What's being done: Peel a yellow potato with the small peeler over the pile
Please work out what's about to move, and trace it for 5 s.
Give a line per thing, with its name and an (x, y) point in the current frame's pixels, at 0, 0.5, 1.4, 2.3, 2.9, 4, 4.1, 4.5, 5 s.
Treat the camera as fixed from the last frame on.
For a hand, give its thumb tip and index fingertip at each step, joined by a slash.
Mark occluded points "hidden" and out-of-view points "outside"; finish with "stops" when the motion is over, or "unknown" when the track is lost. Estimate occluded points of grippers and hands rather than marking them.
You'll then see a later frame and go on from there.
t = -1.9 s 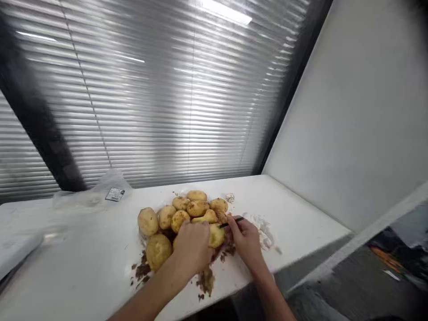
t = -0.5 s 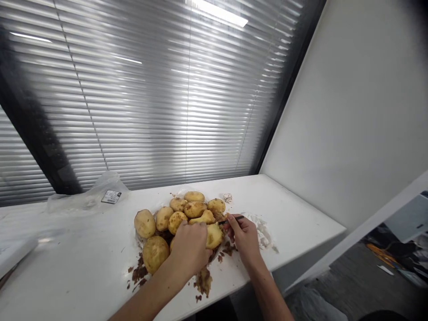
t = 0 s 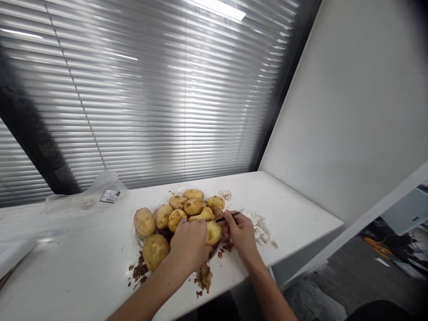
small black peeler: (227, 216) (227, 218) (227, 215) (225, 217) (226, 220) (232, 226) (225, 229) (226, 227) (231, 225)
right hand: (225, 211)/(223, 225) (223, 211)/(221, 226) (224, 210)/(222, 223) (224, 212)/(222, 225) (225, 212)/(223, 228) (227, 221)/(224, 234) (223, 223)/(222, 239) (222, 221)/(223, 238) (226, 220)/(225, 234)

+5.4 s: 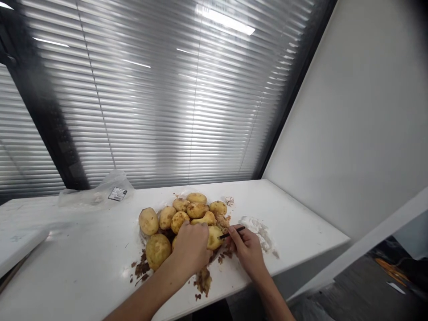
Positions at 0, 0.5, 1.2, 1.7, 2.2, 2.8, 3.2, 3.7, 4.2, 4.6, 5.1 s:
small black peeler: (232, 233) (228, 221) (231, 220) (231, 219) (227, 222) (231, 223) (230, 226) (231, 224) (228, 222) (227, 220) (233, 223)
right hand: (233, 226)/(228, 236) (224, 214)/(226, 227) (224, 214)/(226, 226) (227, 213)/(226, 222) (224, 216)/(223, 225) (230, 216)/(225, 227) (230, 218)/(225, 232) (229, 217)/(226, 230) (226, 214)/(224, 227) (227, 214)/(225, 229) (228, 214)/(227, 231)

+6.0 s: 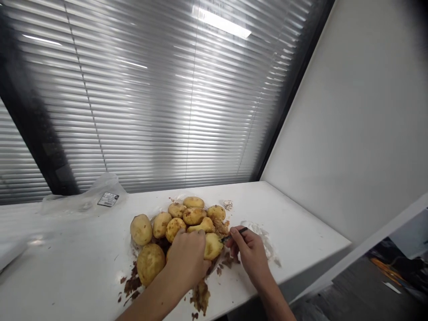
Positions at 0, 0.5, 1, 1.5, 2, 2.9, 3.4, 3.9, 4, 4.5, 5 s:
small black peeler: (235, 234) (234, 238) (233, 241) (237, 236) (237, 239) (229, 241) (237, 238) (238, 233) (230, 239) (237, 235) (227, 235)
right hand: (229, 228)/(227, 240) (228, 232)/(228, 244) (231, 234)/(230, 247) (232, 227)/(231, 240) (231, 233)/(229, 244) (228, 237)/(226, 252) (233, 232)/(231, 244) (231, 227)/(230, 240) (230, 229)/(228, 243) (230, 228)/(228, 240) (227, 226)/(225, 242)

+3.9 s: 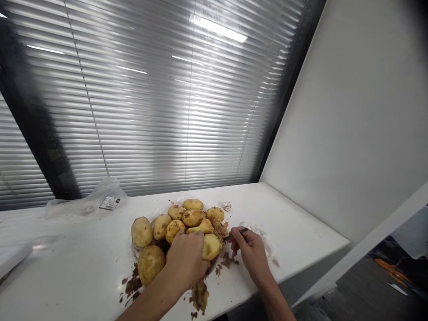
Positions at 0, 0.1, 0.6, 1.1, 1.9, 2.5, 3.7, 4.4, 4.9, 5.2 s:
small black peeler: (235, 234) (228, 240) (235, 236) (225, 236) (224, 227) (220, 226) (225, 230) (228, 233) stops
right hand: (229, 228)/(228, 241) (227, 230)/(227, 244) (228, 229)/(226, 241) (225, 228)/(223, 243) (218, 219)/(218, 235) (217, 220)/(217, 235) (221, 225)/(221, 240) (223, 225)/(220, 239) (222, 228)/(221, 242) (222, 229)/(221, 242)

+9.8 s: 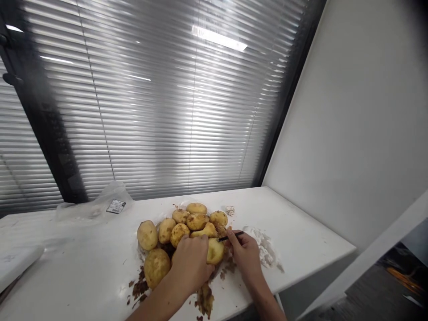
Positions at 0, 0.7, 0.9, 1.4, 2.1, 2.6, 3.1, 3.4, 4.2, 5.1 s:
right hand: (225, 228)/(224, 244) (226, 225)/(225, 242) (224, 225)/(223, 241) (226, 225)/(226, 240) (227, 225)/(224, 239) (227, 227)/(227, 242) (222, 228)/(223, 245) (223, 227)/(224, 244) (226, 230)/(227, 246) (226, 234)/(229, 252)

